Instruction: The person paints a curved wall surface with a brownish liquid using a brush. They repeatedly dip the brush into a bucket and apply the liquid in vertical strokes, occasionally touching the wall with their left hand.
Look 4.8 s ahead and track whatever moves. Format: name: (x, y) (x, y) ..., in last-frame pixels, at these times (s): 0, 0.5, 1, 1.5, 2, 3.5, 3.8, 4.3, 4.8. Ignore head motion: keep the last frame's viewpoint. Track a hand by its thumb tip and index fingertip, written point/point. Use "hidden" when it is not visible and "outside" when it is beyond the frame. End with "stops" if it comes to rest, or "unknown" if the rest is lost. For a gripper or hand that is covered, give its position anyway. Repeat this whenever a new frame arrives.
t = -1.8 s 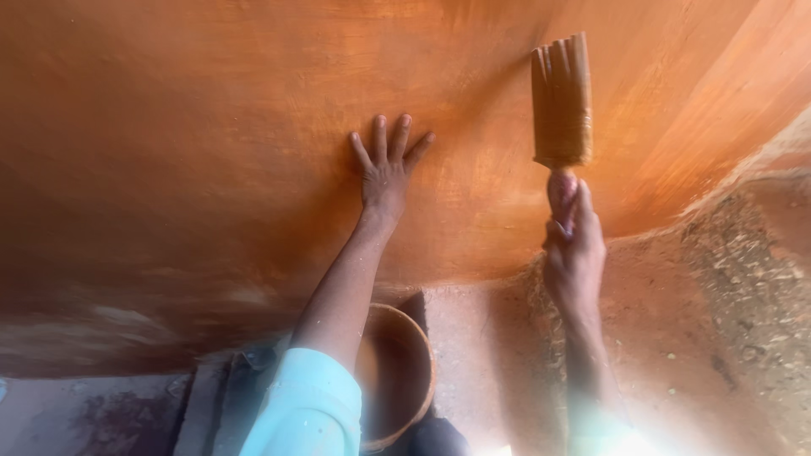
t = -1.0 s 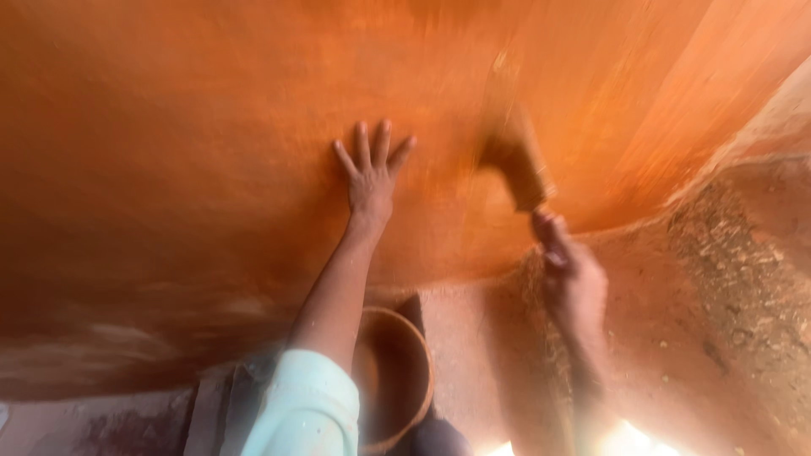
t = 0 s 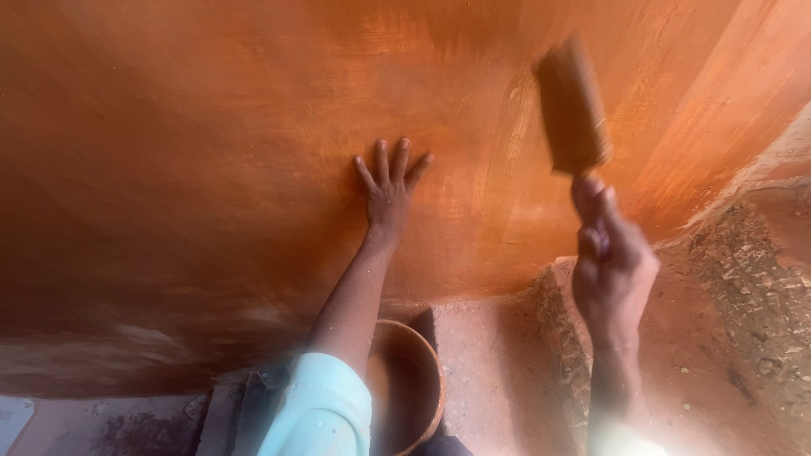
wide paint brush with reddish handle: (582, 152) (490, 309) (579, 126) (479, 316) (577, 114) (504, 302) (597, 169) (509, 312) (607, 172)
right hand: (594, 224)/(594, 191) (501, 321)/(500, 311) (587, 212)/(600, 169) (497, 318)/(490, 311) (582, 192)/(583, 156) (522, 325)/(513, 310) (605, 234)/(605, 205) (525, 338)/(516, 323) (612, 241)/(617, 212)

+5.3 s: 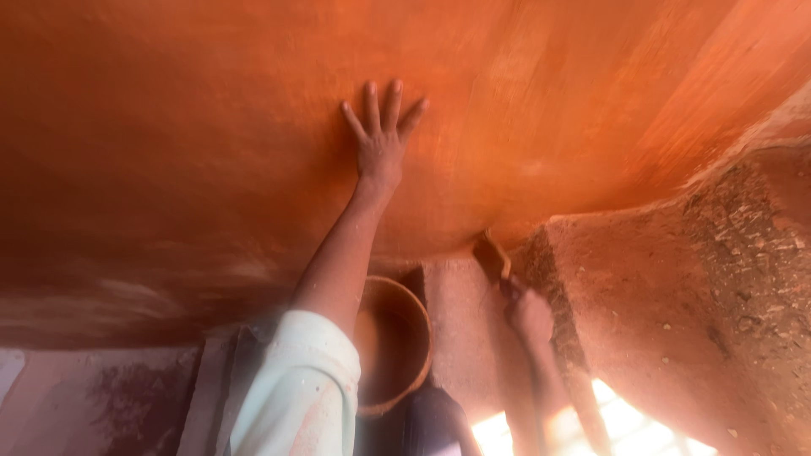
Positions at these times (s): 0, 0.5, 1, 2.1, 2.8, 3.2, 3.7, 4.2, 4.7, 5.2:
wide paint brush with reddish handle: (499, 271) (505, 156) (478, 210) (514, 116) (556, 80) (465, 243) (412, 318) (372, 330) (422, 304) (491, 288)
left hand: (377, 143)/(423, 98) (381, 142)/(432, 98) (379, 147)/(435, 103) (374, 178)/(400, 126) (380, 177)/(408, 125) (388, 187)/(412, 130) (409, 372)/(383, 344) (371, 387)/(344, 369) (388, 380)/(359, 367) (433, 331)/(402, 303)
right hand: (518, 298)/(508, 278) (523, 205)/(514, 188) (506, 244)/(495, 226) (536, 195)/(531, 163) (572, 160)/(563, 128) (487, 262)/(471, 246) (441, 335)/(423, 326) (383, 336)/(385, 335) (459, 327)/(434, 311) (508, 319)/(503, 302)

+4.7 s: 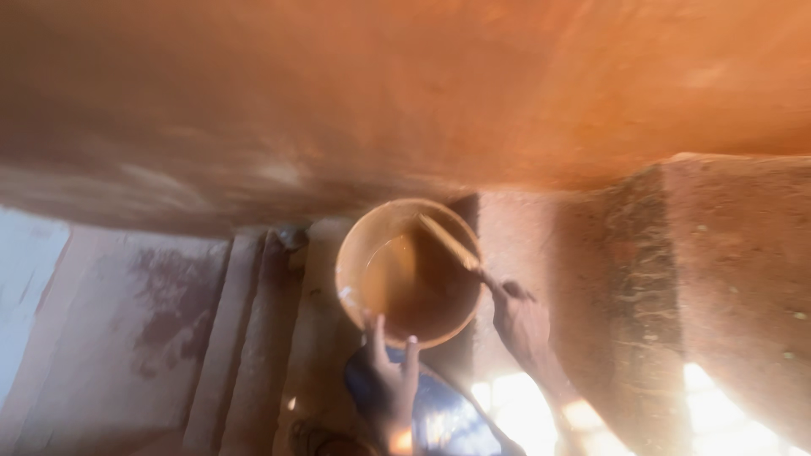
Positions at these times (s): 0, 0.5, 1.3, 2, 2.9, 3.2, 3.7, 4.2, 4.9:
wide paint brush with reddish handle: (465, 258) (559, 258) (649, 250) (766, 259) (806, 235) (601, 233) (614, 251) (481, 227) (509, 218)
left hand: (411, 339)/(380, 316) (473, 294)/(443, 254) (496, 262)/(477, 199) (499, 264)/(476, 204) (490, 258)/(463, 196) (492, 262)/(463, 203) (478, 269)/(441, 214) (471, 273)/(434, 220) (466, 273)/(429, 220)
right hand: (504, 293)/(479, 270) (572, 299)/(573, 278) (617, 306)/(632, 276) (710, 300)/(746, 282) (765, 271)/(797, 254) (596, 283)/(604, 258) (588, 281)/(607, 265) (510, 265)/(500, 245) (521, 260)/(522, 239)

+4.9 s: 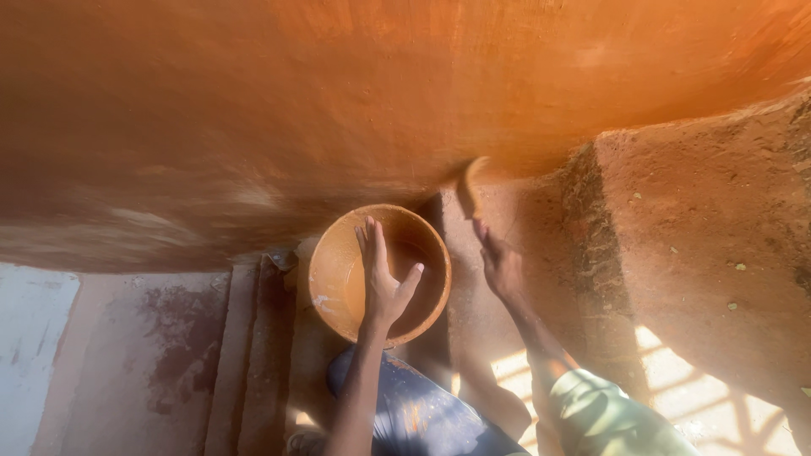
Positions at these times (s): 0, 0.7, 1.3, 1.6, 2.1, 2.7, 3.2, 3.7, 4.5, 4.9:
wide paint brush with reddish handle: (471, 208) (512, 194) (525, 215) (454, 233) (396, 261) (424, 258) (442, 274) (502, 224) (519, 219) (553, 226)
left hand: (418, 265)/(374, 221) (416, 264)/(372, 221) (380, 299)/(337, 259) (330, 313)/(280, 285) (337, 310)/(287, 287) (371, 302)/(327, 272) (391, 299)/(355, 267) (397, 293)/(366, 259) (403, 306)/(367, 270) (416, 297)/(382, 258)
right hand: (488, 246)/(487, 226) (504, 235)/(514, 217) (527, 256)/(538, 234) (484, 276)/(480, 246) (407, 265)/(422, 275) (458, 296)/(452, 268) (470, 316)/(468, 296) (523, 253)/(525, 239) (516, 254)/(518, 244) (542, 257)/(546, 247)

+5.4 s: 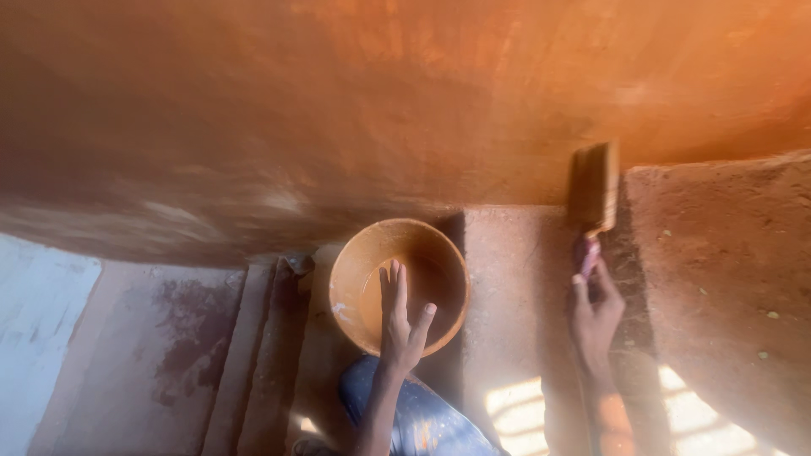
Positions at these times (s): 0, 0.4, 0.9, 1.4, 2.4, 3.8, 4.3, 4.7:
wide paint brush with reddish handle: (590, 219) (433, 269) (416, 276) (450, 274) (529, 136) outside (505, 166) outside
left hand: (433, 305)/(399, 266) (383, 331)/(351, 304) (372, 329)/(342, 305) (392, 326)/(361, 298) (343, 22)/outside (341, 43)/outside stops
right hand: (576, 279)/(591, 252) (455, 291)/(447, 278) (434, 287)/(434, 284) (477, 302)/(463, 283) (534, 230)/(547, 181) (578, 52)/outside (523, 209)/(516, 194) (650, 24)/outside

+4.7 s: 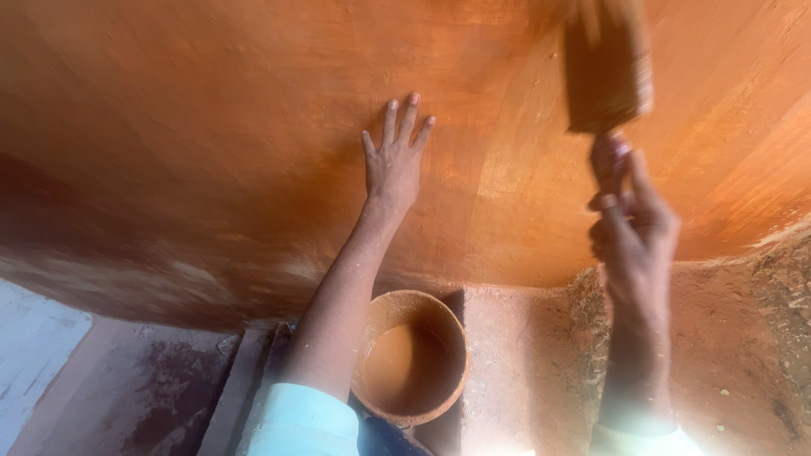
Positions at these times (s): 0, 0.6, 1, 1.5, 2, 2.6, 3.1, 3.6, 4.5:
wide paint brush with reddish handle: (608, 111) (547, 226) (604, 139) (529, 217) (526, 153) (515, 172) (500, 161) (487, 206) (465, 300)
left hand: (396, 171)/(430, 118) (394, 171)/(430, 119) (392, 170)/(426, 115) (393, 169)/(425, 115) (393, 169)/(424, 114) (389, 167)/(421, 113) (391, 166)/(420, 112) (384, 163)/(417, 105) (389, 167)/(420, 118)
right hand: (605, 200)/(622, 157) (559, 273)/(560, 243) (612, 206)/(612, 168) (549, 256)/(542, 237) (544, 200)/(534, 174) (533, 215)/(527, 192) (514, 201)/(508, 180) (502, 238)/(497, 219) (481, 320)/(479, 307)

